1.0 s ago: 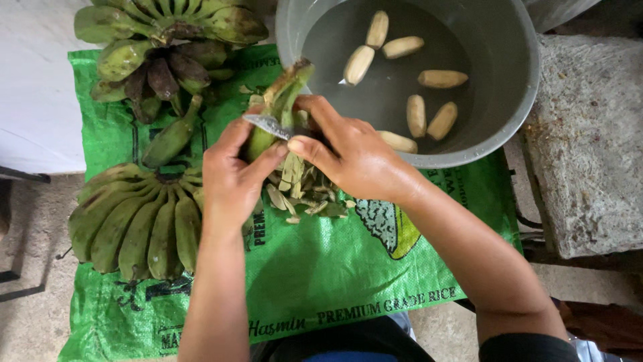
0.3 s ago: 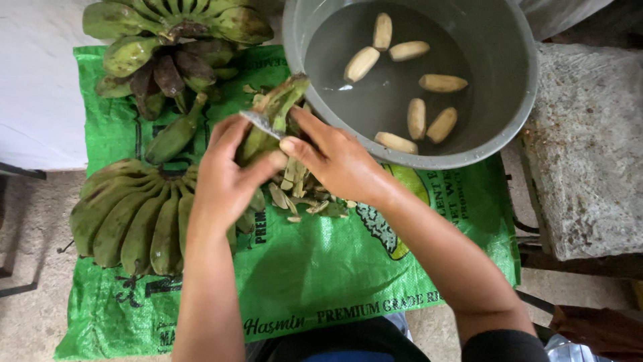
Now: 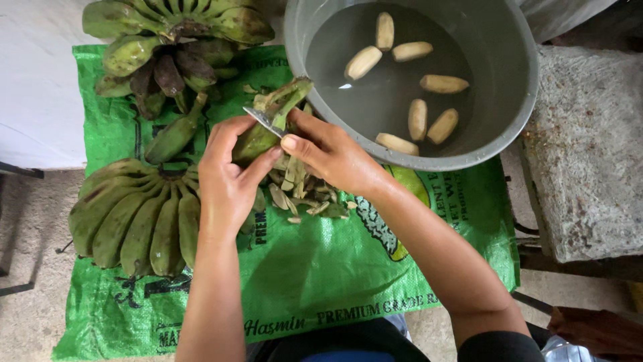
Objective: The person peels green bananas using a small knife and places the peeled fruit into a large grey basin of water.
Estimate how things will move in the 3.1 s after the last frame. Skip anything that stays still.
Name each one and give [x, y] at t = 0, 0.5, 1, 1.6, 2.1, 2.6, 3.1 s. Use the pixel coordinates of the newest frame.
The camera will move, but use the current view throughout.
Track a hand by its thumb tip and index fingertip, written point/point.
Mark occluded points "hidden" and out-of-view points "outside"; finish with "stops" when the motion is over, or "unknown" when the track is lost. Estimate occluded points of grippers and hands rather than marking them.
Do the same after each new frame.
green banana: [265, 129] [257, 125] [245, 151] [255, 156] [256, 156] [253, 138] [267, 148]
small knife with yellow handle: [285, 138] [288, 140] [288, 146] [296, 152] [296, 151] [309, 164] [315, 148]
left hand: [277, 151]/[259, 120] [257, 145]/[250, 122] [238, 136]/[244, 119] [253, 134]/[256, 126] [249, 132]/[257, 131] [246, 128]/[234, 120] [277, 175]/[259, 142]
right hand: [287, 140]/[278, 123] [289, 142]/[276, 117] [289, 149]/[275, 133] [291, 142]/[289, 153] [288, 143]/[278, 144] [294, 140]/[278, 137] [287, 144]/[286, 136]

